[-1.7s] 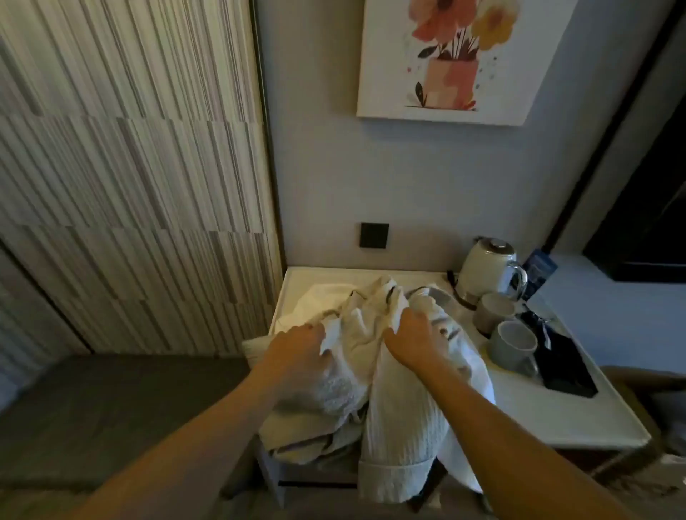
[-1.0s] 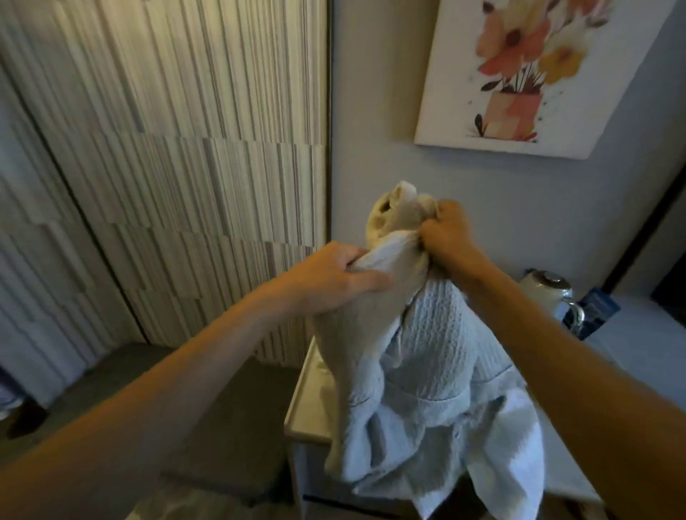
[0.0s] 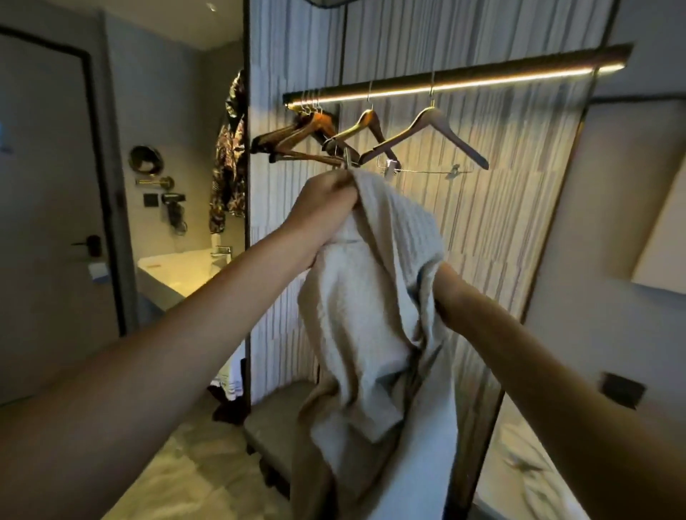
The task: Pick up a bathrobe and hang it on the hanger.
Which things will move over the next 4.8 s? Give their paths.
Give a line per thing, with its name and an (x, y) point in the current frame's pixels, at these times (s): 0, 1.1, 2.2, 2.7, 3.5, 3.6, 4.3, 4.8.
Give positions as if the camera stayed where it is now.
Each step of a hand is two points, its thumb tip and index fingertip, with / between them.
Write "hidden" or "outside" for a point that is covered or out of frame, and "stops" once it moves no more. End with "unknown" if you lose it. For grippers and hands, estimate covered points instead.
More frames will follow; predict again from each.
cream textured bathrobe: (375, 348) (283, 409) (303, 443) (299, 424) (329, 388) (347, 360) (325, 260) (286, 227)
left hand: (358, 180)/(372, 178) (305, 209)/(292, 209) (290, 321)/(288, 301) (238, 248)/(248, 228) (284, 252)/(281, 261) (305, 240)/(303, 252) (322, 176)/(320, 187) (293, 161)/(294, 170)
right hand: (411, 271)/(401, 268) (299, 227)/(308, 217) (386, 273)/(391, 270) (402, 271)/(411, 274) (402, 275)/(414, 283) (407, 269)/(420, 277) (363, 212)/(360, 213) (335, 128)/(339, 131)

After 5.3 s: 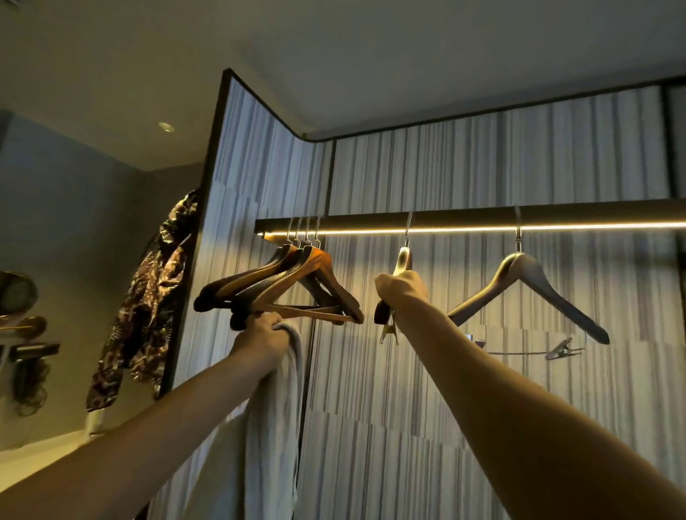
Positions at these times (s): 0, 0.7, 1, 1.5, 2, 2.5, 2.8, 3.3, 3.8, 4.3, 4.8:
cream textured bathrobe: (257, 440) outside outside hidden hidden hidden hidden hidden hidden hidden hidden
dark wooden clip hanger: (403, 268) (381, 347) outside outside hidden hidden hidden hidden hidden hidden hidden
left hand: (285, 321)/(290, 329) (298, 393)/(295, 411) (265, 488)/(262, 517) outside unknown
right hand: (380, 281)/(388, 288) (378, 412)/(393, 417) outside unknown

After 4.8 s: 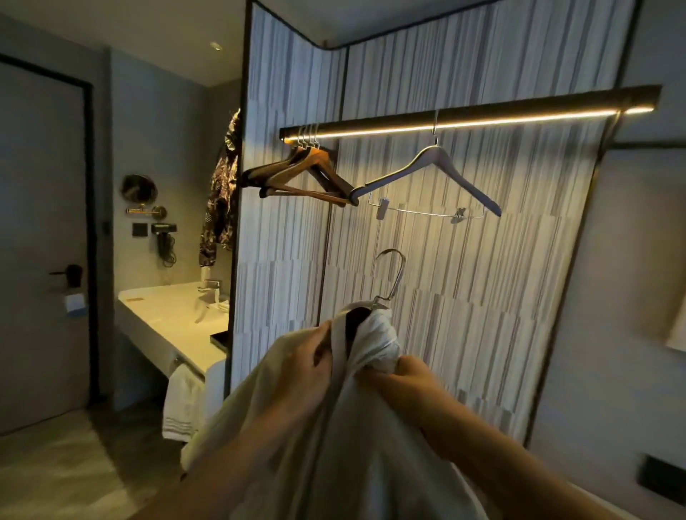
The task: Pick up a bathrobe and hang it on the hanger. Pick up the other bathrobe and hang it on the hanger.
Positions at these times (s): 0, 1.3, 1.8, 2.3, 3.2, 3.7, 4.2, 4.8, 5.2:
cream textured bathrobe: (348, 440) (355, 214) (366, 221) (366, 234) (346, 236) (347, 214) stops
dark wooden clip hanger: (360, 318) (359, 145) (375, 155) (369, 157) (363, 155) stops
dark wooden clip hanger: (434, 157) (434, 157) (434, 157) (434, 157) (442, 160) (456, 158) (460, 159) (461, 165) (461, 165)
left hand: (341, 345)/(341, 337) (336, 159)/(338, 159) (355, 169)/(358, 167) (347, 178)/(355, 190) (347, 155)/(345, 157) (425, 173)/(429, 169) (458, 168)/(454, 173) (507, 296)/(504, 307) (588, 500)/(586, 514)
right hand: (360, 367)/(360, 373) (332, 150)/(330, 153) (327, 152)/(335, 161) (343, 167)/(339, 177) (428, 173)/(435, 177) (456, 176)/(463, 179) (472, 171)/(472, 184) (586, 347)/(582, 357) outside

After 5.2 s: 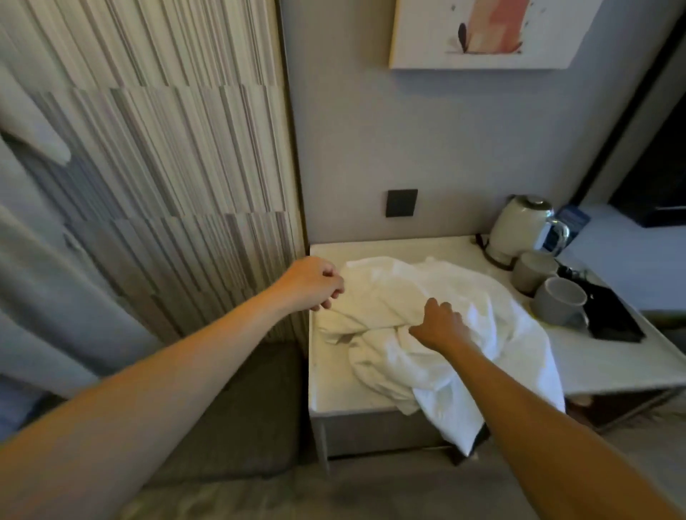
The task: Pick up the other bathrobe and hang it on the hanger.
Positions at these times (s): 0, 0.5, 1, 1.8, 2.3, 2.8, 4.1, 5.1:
white bathrobe: (450, 338) (438, 334) (261, 430) hidden hidden hidden hidden hidden
left hand: (342, 281)/(343, 294) (338, 336)/(339, 347) (179, 318)/(184, 281) unknown
right hand: (413, 330)/(429, 313) (441, 308)/(452, 298) (158, 14)/(134, 46) unknown

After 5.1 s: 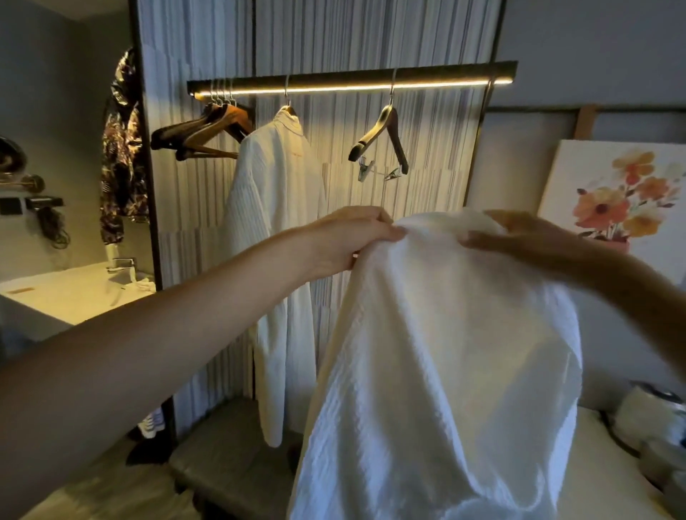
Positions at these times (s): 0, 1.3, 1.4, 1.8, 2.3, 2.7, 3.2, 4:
white bathrobe: (445, 370) (496, 427) (485, 430) (463, 404) (354, 402) (286, 340) (275, 246) (275, 288)
dark wooden clip hanger: (387, 120) (387, 120) (387, 120) (387, 120) (387, 120) (387, 120) (392, 123) (377, 151)
left hand: (405, 235)/(391, 237) (428, 299)/(425, 307) (450, 269)/(442, 270) (365, 256)/(374, 239) (280, 278)/(269, 283) (271, 222)/(267, 221) (294, 182)/(293, 180) (293, 224)/(286, 223)
right hand: (455, 239)/(456, 244) (513, 330)/(511, 311) (541, 351)/(538, 333) (557, 242)/(565, 234) (434, 311)/(445, 303) (376, 298)/(372, 290) (357, 131)/(376, 146) (378, 190)/(385, 183)

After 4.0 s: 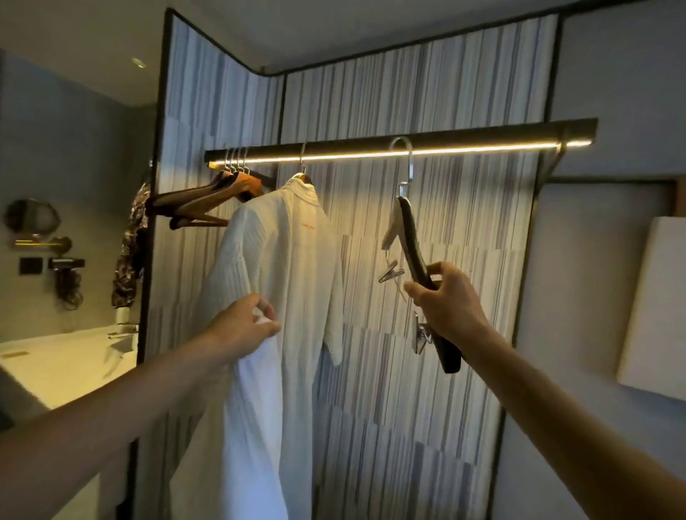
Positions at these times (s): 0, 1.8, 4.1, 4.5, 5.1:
white bathrobe: (236, 434) outside outside outside outside
dark wooden clip hanger: (405, 227) outside (424, 514) (467, 516) (539, 519)
left hand: (279, 326)/(270, 324) outside outside unknown
right hand: (406, 284)/(417, 273) outside outside outside outside

